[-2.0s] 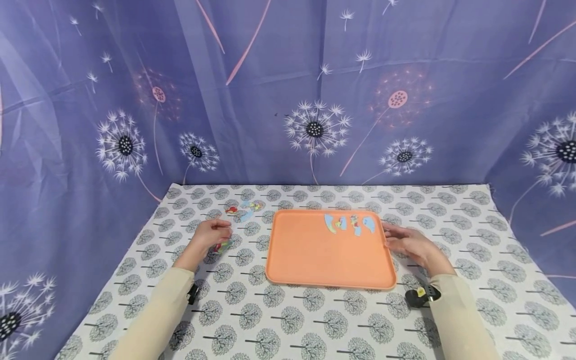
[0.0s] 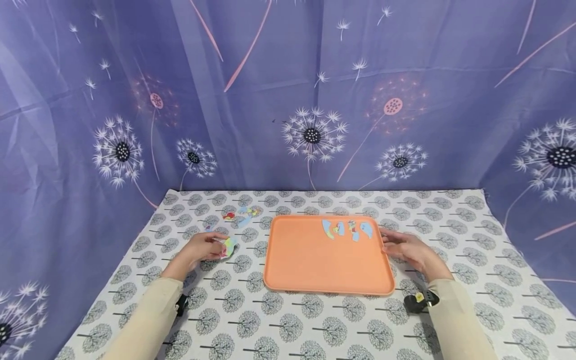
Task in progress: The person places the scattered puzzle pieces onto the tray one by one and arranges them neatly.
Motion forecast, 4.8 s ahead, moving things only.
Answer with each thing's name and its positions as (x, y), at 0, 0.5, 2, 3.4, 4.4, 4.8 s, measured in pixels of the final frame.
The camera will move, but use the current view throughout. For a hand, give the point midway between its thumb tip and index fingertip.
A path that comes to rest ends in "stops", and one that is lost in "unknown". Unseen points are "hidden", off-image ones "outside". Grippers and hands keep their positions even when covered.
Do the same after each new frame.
green and red puzzle piece: (228, 248) (254, 234) (312, 220) (315, 227) stops
left hand: (229, 242) (253, 230) (313, 218) (312, 226) (263, 210) (227, 211)

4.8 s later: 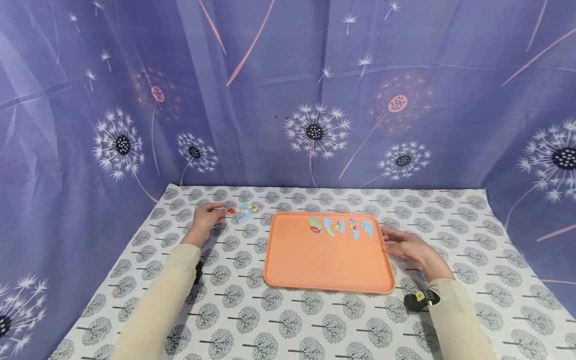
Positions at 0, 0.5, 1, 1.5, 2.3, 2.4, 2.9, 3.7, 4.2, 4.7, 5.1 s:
light blue vase-shaped puzzle piece: (209, 230) (209, 230) (209, 229) (211, 226) (233, 219) (239, 218) (268, 217) (295, 223) (302, 224) stops
left hand: (227, 207) (205, 217) (210, 224) (213, 225) (233, 213) (240, 212) (270, 212) (297, 218) (304, 220) stops

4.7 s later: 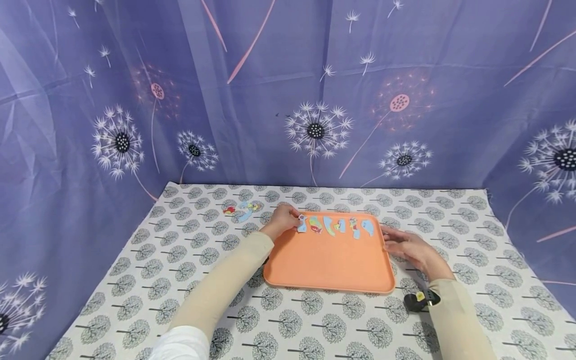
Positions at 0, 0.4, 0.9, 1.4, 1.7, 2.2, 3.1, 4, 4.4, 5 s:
red puzzle piece: (229, 211) (229, 211) (229, 211) (229, 211) (229, 211) (229, 211) (232, 211) (240, 212) (252, 211) (272, 212)
left hand: (303, 222) (303, 222) (288, 210) (247, 203) (234, 202) (228, 206) (233, 212) (240, 209) (254, 209) (275, 212)

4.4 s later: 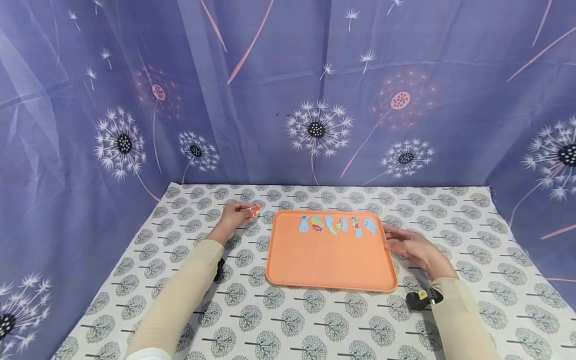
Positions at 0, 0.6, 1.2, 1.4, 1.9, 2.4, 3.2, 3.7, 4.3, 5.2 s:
red puzzle piece: (254, 211) (274, 212) (291, 217) stops
left hand: (256, 209) (277, 211) (294, 215) (294, 217) (295, 219) (295, 219) (262, 205) (244, 210) (246, 217) (251, 212)

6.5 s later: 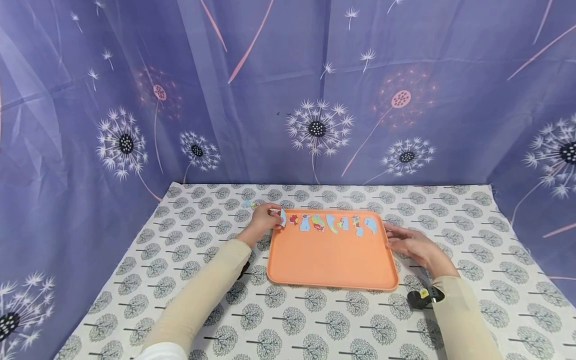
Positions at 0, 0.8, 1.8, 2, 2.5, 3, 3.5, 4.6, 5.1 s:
blue and yellow puzzle piece: (250, 204) (250, 204) (250, 204) (250, 204) (250, 204) (255, 204) (257, 203) (258, 199) (267, 197)
left hand: (285, 214) (287, 218) (258, 202) (250, 199) (249, 196) (251, 203) (254, 207) (261, 199) (272, 197)

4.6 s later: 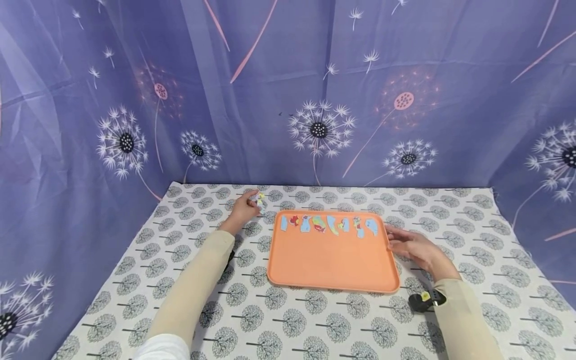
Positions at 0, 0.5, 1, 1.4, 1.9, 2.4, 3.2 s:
blue and yellow puzzle piece: (259, 200) (268, 198) (292, 201) (309, 204) (334, 212) (358, 227) (371, 240)
left hand: (262, 199) (273, 197) (293, 198) (311, 202) (338, 211) (359, 226) (373, 240)

